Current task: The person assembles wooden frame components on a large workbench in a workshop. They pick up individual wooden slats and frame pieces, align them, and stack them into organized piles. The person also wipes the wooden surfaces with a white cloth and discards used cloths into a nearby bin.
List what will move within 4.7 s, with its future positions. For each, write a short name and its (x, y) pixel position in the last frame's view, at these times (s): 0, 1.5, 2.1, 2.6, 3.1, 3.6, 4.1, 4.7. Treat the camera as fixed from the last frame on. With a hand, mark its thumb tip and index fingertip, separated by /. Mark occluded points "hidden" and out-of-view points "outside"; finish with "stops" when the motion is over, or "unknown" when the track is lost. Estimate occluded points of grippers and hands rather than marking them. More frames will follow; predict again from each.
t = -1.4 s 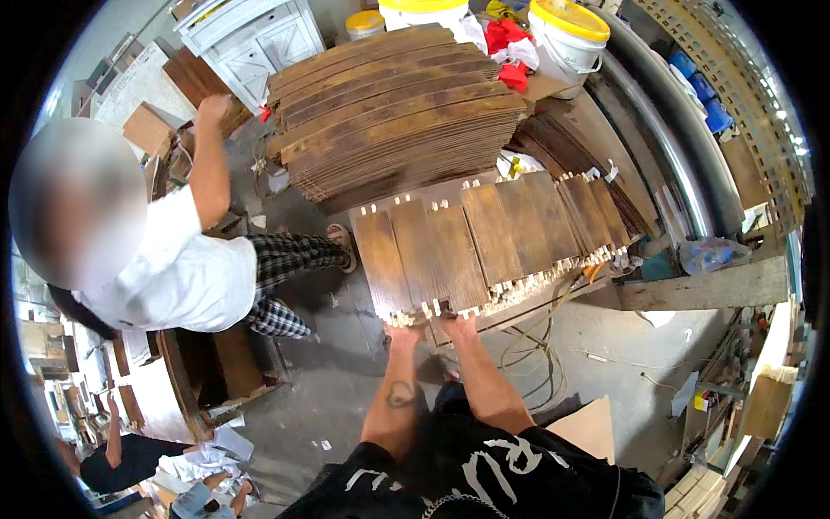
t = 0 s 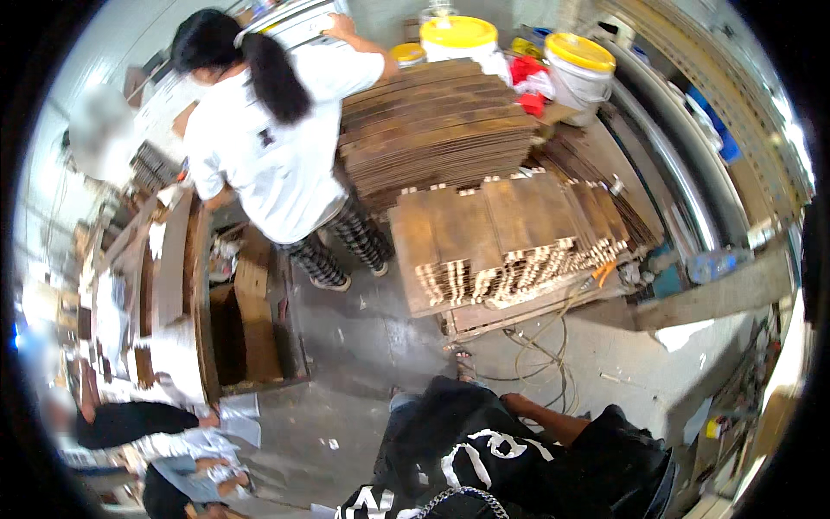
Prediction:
left hand: (371, 440)/(375, 438) (295, 375)/(305, 376) (277, 320)/(297, 326) (284, 344)/(302, 347) (263, 346)/(273, 347) (260, 333)/(269, 332) (267, 221)/(272, 219) (257, 226)/(257, 238)
right hand: (498, 413)/(499, 408) (329, 252)/(333, 249) (285, 209)/(291, 208) (281, 224)/(287, 224) (271, 250)/(277, 245) (273, 232)/(284, 230) (312, 207)/(312, 205) (319, 124)/(328, 121)

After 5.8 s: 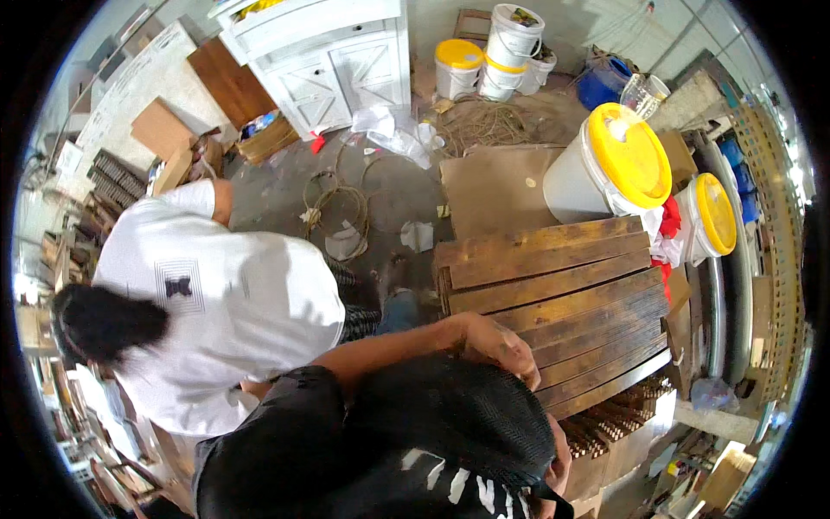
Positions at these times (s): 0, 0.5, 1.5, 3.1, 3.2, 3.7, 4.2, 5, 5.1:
left hand: (530, 373)/(519, 396) (450, 175)/(448, 202) (281, 100)/(302, 115) (147, 229)/(156, 230) (131, 242)/(139, 243) (117, 232)/(124, 231) (87, 256)/(89, 260) (76, 275)/(80, 274) (77, 273)/(81, 276)
right hand: (545, 442)/(550, 416) (507, 241)/(506, 249) (314, 47)/(313, 52) (98, 185)/(99, 191) (102, 203)/(99, 208) (78, 226)/(79, 232) (68, 269)/(68, 271) (65, 279)/(66, 283) (64, 281)/(66, 284)

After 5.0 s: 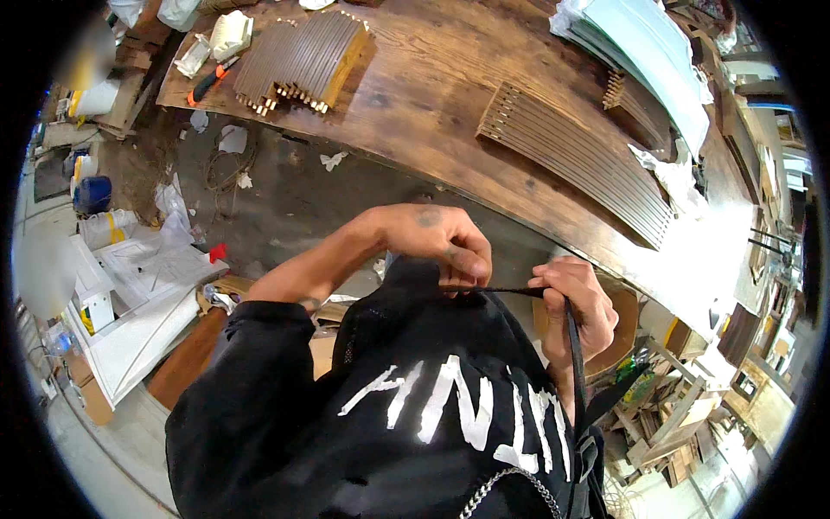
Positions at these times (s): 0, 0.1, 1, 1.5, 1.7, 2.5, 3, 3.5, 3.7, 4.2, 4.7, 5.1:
bunch of long wooden slats: (577, 162) (577, 162) (577, 162) (577, 162) (577, 162) (579, 177) (570, 195) stops
bunch of short wooden slats: (638, 109) (638, 109) (638, 109) (638, 109) (638, 109) (638, 109) (638, 109) (638, 109) (629, 112) (619, 111) (596, 140) (596, 144)
left hand: (479, 276)/(476, 277) (470, 281)/(482, 272) (330, 344)/(330, 340) (442, 108)/(439, 102) (475, 106)/(465, 96) (482, 99)/(467, 92) (466, 114)/(460, 108) (583, 74)/(572, 69) (606, 79)/(583, 69) (593, 72)/(571, 67) (565, 95)/(545, 90) (565, 97)/(547, 96)
right hand: (536, 291)/(547, 276) (551, 291)/(556, 275) (586, 274)/(584, 258) (667, 244)/(671, 246) (669, 247)/(668, 247) (669, 226)/(658, 210) (653, 237)/(648, 225) (661, 154)/(660, 148) (652, 139)/(651, 136) (646, 130)/(631, 129) (634, 151)/(623, 147) (629, 150)/(625, 150)

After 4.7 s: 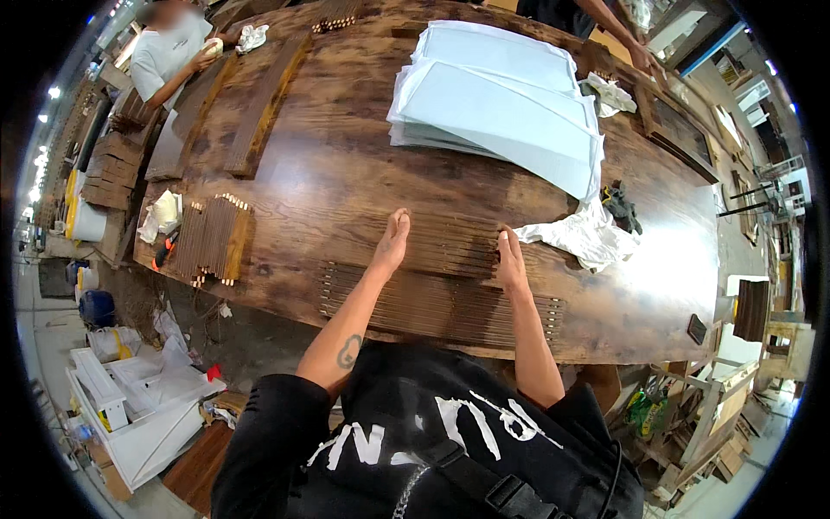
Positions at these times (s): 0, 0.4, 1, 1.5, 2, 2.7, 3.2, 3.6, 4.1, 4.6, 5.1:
clear glass pane: (503, 122) (503, 122) (503, 122) (503, 122) (505, 128) (504, 132) (506, 123) (502, 124) (503, 129) (504, 125) (518, 109)
thin white paper sheet: hidden hidden hidden hidden (506, 129) (506, 129) (506, 129) (501, 124) (501, 128) (501, 125) (515, 111)
left hand: (406, 214)/(402, 209) (410, 215)/(408, 213) (402, 214)/(393, 222) (400, 266)/(393, 256) (367, 252)/(363, 247) (374, 256)/(379, 251) (372, 259)/(377, 258) (416, 143)/(403, 135) (427, 109)/(408, 117) (424, 99)/(408, 102) (446, 88)/(445, 84)
right hand: (507, 232)/(506, 228) (501, 235)/(510, 229) (519, 228)/(522, 226) (521, 261)/(524, 261) (548, 172)/(537, 172) (545, 180)/(538, 178) (560, 173)/(560, 177) (582, 189)/(590, 195) (582, 184)/(591, 198) (589, 183)/(590, 191) (600, 197)/(591, 204)

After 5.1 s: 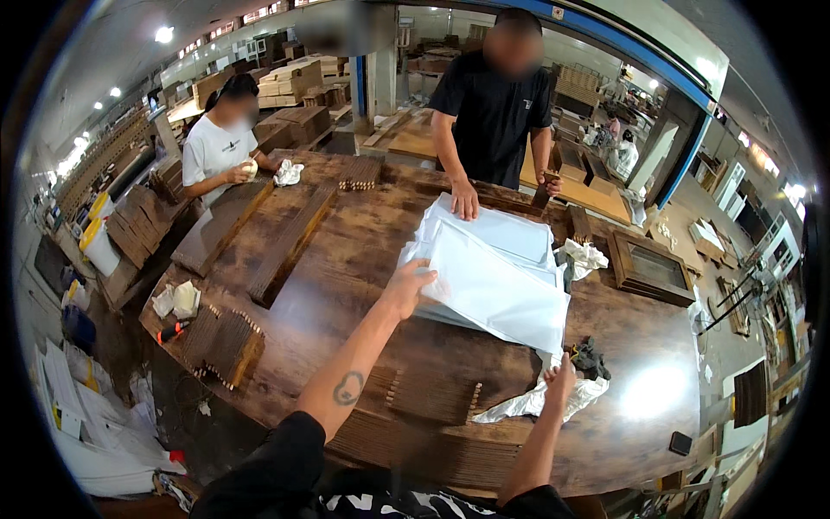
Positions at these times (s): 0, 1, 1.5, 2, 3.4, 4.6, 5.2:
clear glass pane: (493, 285) (501, 491) outside outside (498, 506) (494, 471) (505, 456)
thin white paper sheet: (490, 287) (502, 483) outside outside outside hidden hidden
left hand: (433, 272)/(433, 266) (373, 436)/(373, 411) outside outside (539, 503)/(553, 502) (480, 494)/(485, 500) (448, 482)/(450, 479)
right hand: (566, 352)/(558, 359) outside/(558, 513) outside outside outside outside/(619, 517) (564, 500)/(556, 484)

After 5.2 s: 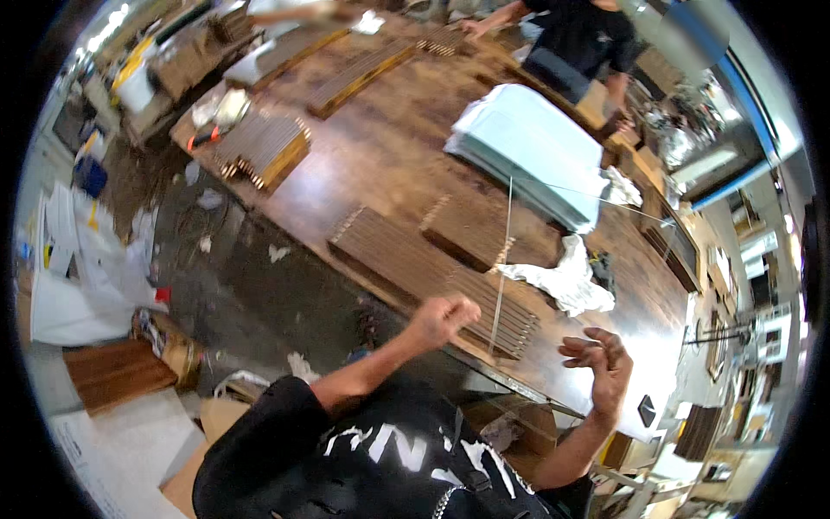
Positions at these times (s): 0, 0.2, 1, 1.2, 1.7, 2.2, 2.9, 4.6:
clear glass pane: (551, 279) (459, 285) (399, 276) (398, 276) (394, 280) (429, 293) (431, 299) (431, 288)
left hand: (473, 312)/(471, 314) (371, 261)/(347, 240) (372, 270)/(327, 236) (369, 269)/(328, 238) (369, 267)/(327, 237) (356, 261)/(340, 233) (340, 251)/(335, 236) (258, 151)/(258, 151)
right hand: (597, 348)/(587, 334) (564, 319)/(560, 300) (440, 273)/(437, 257) (442, 275)/(440, 264) (443, 288)/(443, 278) (465, 308)/(465, 285) (500, 355)/(504, 349) (561, 325)/(560, 322)

